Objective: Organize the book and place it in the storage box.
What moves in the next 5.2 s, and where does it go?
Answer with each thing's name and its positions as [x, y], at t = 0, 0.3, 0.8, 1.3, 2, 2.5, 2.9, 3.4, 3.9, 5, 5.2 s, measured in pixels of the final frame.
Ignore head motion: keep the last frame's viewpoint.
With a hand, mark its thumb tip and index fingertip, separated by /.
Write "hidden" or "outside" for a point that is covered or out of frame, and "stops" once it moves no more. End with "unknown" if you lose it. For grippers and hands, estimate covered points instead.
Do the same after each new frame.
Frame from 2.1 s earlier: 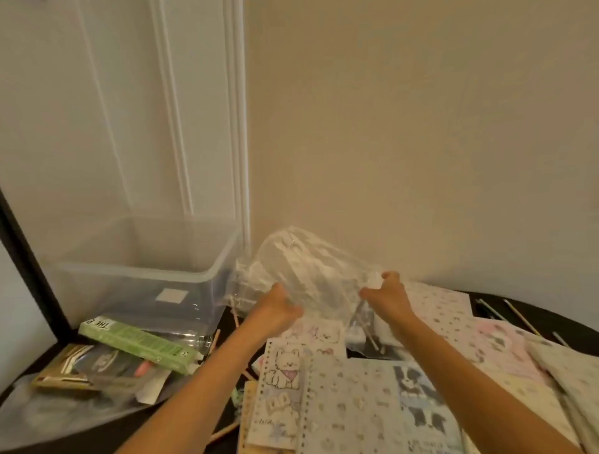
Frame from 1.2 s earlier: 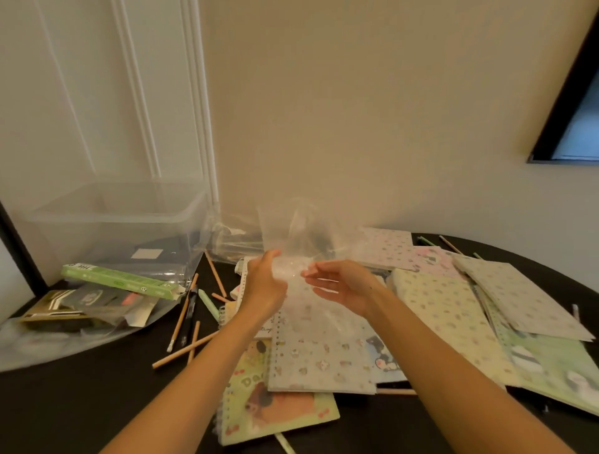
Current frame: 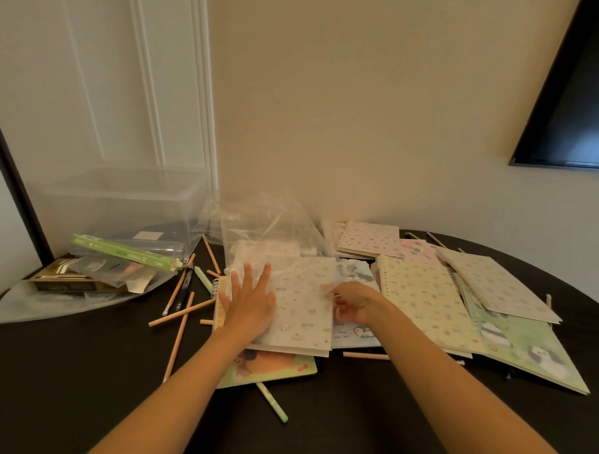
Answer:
clear plastic bag: [271, 248] [271, 246] [265, 242] [264, 237] [262, 230] [266, 241] [270, 240] [273, 240] [296, 244] [326, 257] [312, 260]
white patterned spiral notebook: [290, 304] [295, 299] [373, 269] [351, 252] [328, 268] [336, 286] [337, 290] [337, 282] [325, 270] [319, 243] [305, 246]
left hand: [269, 287]/[265, 259] [258, 291]/[266, 254] [271, 301]/[261, 252] [282, 255]/[284, 252] [268, 254]/[281, 253] [257, 289]/[261, 256] [236, 287]/[247, 280] [252, 278]/[263, 263] [281, 276]/[292, 264] [281, 238]/[267, 236] [277, 250]/[270, 250]
right hand: [324, 298]/[324, 295] [322, 289]/[317, 283] [403, 272]/[404, 269] [379, 266]/[375, 256] [370, 272]/[366, 263] [386, 292]/[394, 276] [385, 295]/[387, 278] [384, 287]/[386, 270] [350, 283]/[348, 268] [326, 276]/[324, 258] [310, 270]/[309, 252]

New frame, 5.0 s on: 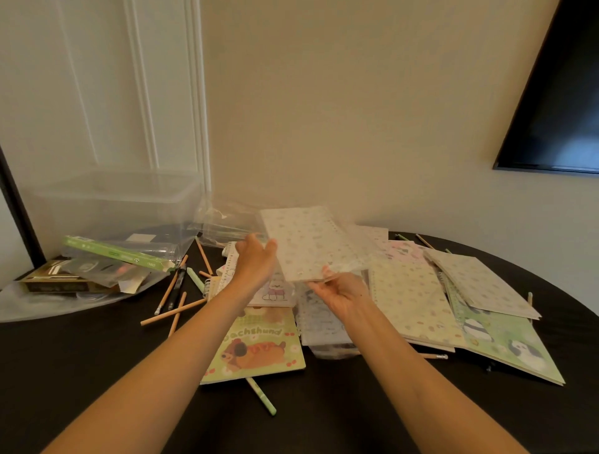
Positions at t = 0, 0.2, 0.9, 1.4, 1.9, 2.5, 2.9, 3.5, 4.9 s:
clear plastic bag: [314, 255] [299, 257] [282, 272] [307, 271] [307, 271] [307, 271] [293, 266] [279, 260] [286, 274]
white patterned spiral notebook: [309, 243] [295, 245] [276, 269] [277, 263] stops
yellow patterned spiral notebook: [412, 301] [412, 301] [412, 301] [412, 301] [419, 293] [381, 261] [324, 271] [345, 299] [300, 291]
left hand: [271, 238]/[258, 237] [267, 250]/[262, 251] [258, 285]/[238, 266] [345, 255]/[357, 257] [396, 287]/[387, 277] [342, 237]/[345, 241] [278, 266]/[278, 257] [283, 316]/[283, 284] [276, 297]/[274, 284]
right hand: [315, 274]/[314, 258] [300, 268]/[299, 251] [313, 299]/[312, 294] [431, 282]/[421, 284] [446, 303]/[449, 290] [400, 260]/[397, 256] [384, 263]/[374, 256] [390, 290]/[384, 274] [333, 318]/[331, 304]

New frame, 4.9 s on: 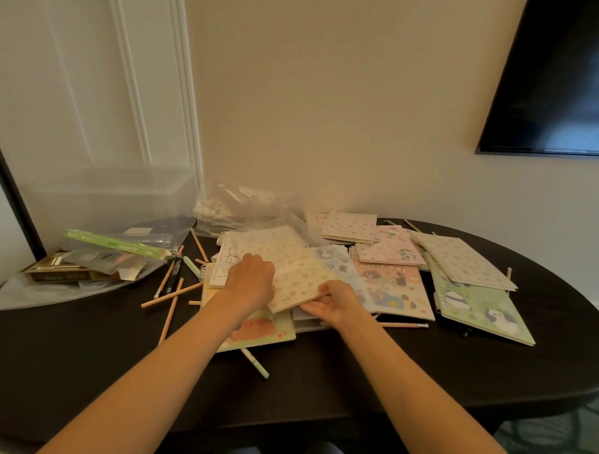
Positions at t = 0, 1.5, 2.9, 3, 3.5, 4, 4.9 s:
clear plastic bag: [276, 255] [276, 252] [258, 268] [258, 268] [258, 268] [258, 268] [270, 246]
yellow patterned spiral notebook: [290, 271] [262, 257] stops
pink patterned spiral notebook: [349, 227] [349, 227] [351, 217] [353, 213] [336, 190] [327, 249] [347, 281]
left hand: [267, 276]/[265, 265] [307, 261]/[295, 272] [331, 230]/[332, 230] [336, 222]/[335, 221] [317, 205]/[312, 196] [274, 222]/[283, 226] [261, 265]/[255, 267]
right hand: [321, 294]/[320, 283] [318, 277]/[315, 283] [372, 228]/[372, 226] [379, 224]/[376, 218] [357, 225]/[356, 214] [370, 251]/[368, 238] [392, 285]/[399, 261]

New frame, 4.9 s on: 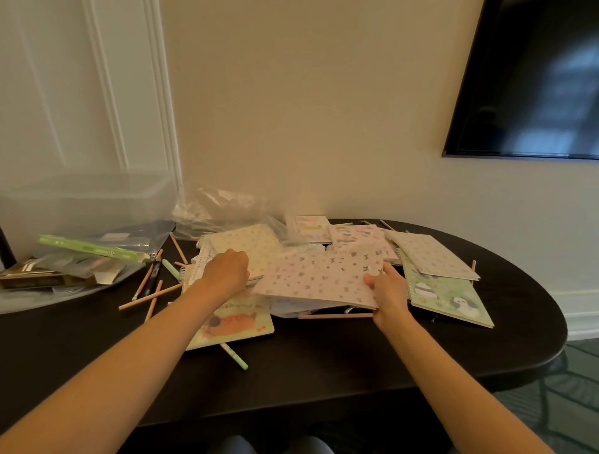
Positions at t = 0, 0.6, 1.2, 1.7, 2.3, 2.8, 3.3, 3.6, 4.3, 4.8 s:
clear plastic bag: [251, 248] [250, 250] [256, 247] [251, 248] [247, 251] [232, 260] stops
pink patterned spiral notebook: [323, 276] [282, 273] [247, 241] [243, 242] [236, 245] stops
cream patterned spiral notebook: [432, 255] [432, 255] [432, 255] [432, 255] [432, 255] [432, 255] [430, 249] [424, 229] [315, 243] [300, 249]
left hand: [240, 263]/[234, 266] [247, 263]/[245, 260] [280, 238]/[282, 237] [279, 242]/[283, 243] [285, 249]/[284, 258] [378, 245]/[383, 250] [429, 257]/[420, 258] [414, 239]/[408, 226] [272, 218]/[273, 221] [248, 230]/[255, 231]
right hand: [364, 277]/[370, 255] [300, 285]/[300, 280] [277, 265]/[282, 247] [271, 263]/[265, 271] [312, 269]/[307, 264] [424, 262]/[419, 252] [451, 267]/[445, 262] [450, 254]/[446, 247] [358, 242]/[356, 239] [336, 249]/[341, 242]

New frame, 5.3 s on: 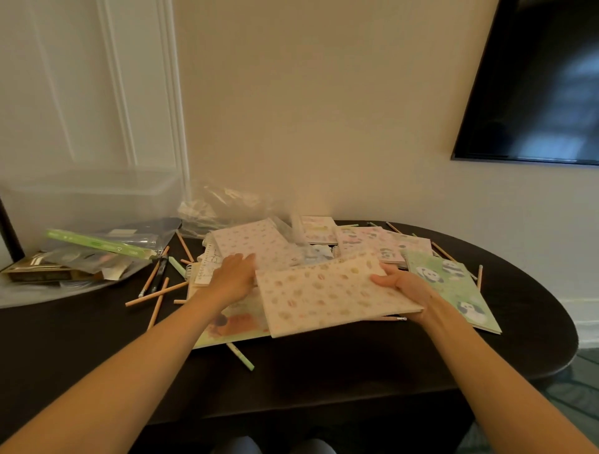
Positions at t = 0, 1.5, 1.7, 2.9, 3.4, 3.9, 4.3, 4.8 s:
cream patterned spiral notebook: [332, 295] [293, 277] [282, 273] [245, 232] [247, 235] [251, 239] [248, 233] [244, 229]
left hand: [258, 270]/[253, 264] [239, 271]/[237, 274] [248, 265]/[239, 263] [285, 230]/[282, 234] [276, 257]/[275, 255] [275, 257]/[275, 248] [264, 236]/[267, 236] [278, 238]/[284, 228]
right hand: [369, 280]/[364, 264] [316, 291]/[337, 283] [303, 290]/[303, 285] [271, 260]/[269, 244] [281, 266]/[275, 265] [300, 263]/[299, 266] [272, 254]/[268, 251] [272, 253]/[269, 241]

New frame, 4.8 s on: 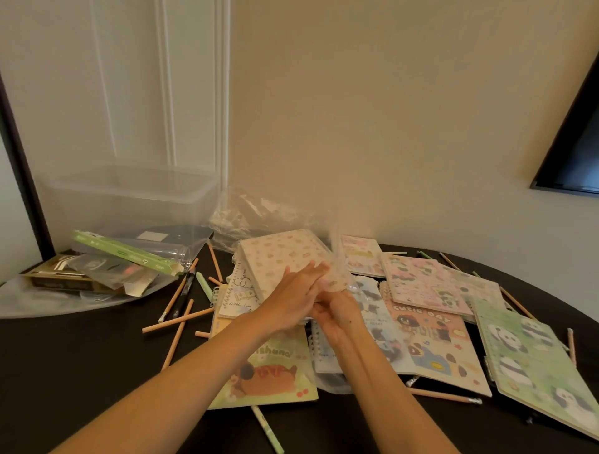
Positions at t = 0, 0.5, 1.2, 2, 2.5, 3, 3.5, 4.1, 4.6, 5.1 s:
clear plastic bag: [290, 262] [284, 267] [292, 283] [292, 282] [290, 279] [290, 282] [293, 277] [297, 277] [293, 277] [309, 236]
cream patterned spiral notebook: [284, 257] [277, 261] [287, 278] [288, 278] [286, 275] [286, 277] [290, 273] [294, 272] [291, 273] [308, 233]
left hand: [324, 274]/[331, 260] [320, 281]/[329, 285] [297, 331]/[304, 313] [275, 306]/[283, 317] [261, 291]/[258, 307] [259, 305]/[256, 310] [268, 301]/[266, 295] [265, 298]/[266, 289] [274, 302]/[277, 292] [279, 223]/[278, 227]
right hand: [314, 290]/[312, 276] [306, 282]/[293, 281] [395, 296]/[354, 274] [358, 295]/[354, 304] [356, 281]/[351, 296] [352, 286]/[358, 294] [356, 291]/[357, 291] [358, 287]/[355, 284] [326, 280]/[331, 281] [357, 240]/[354, 238]

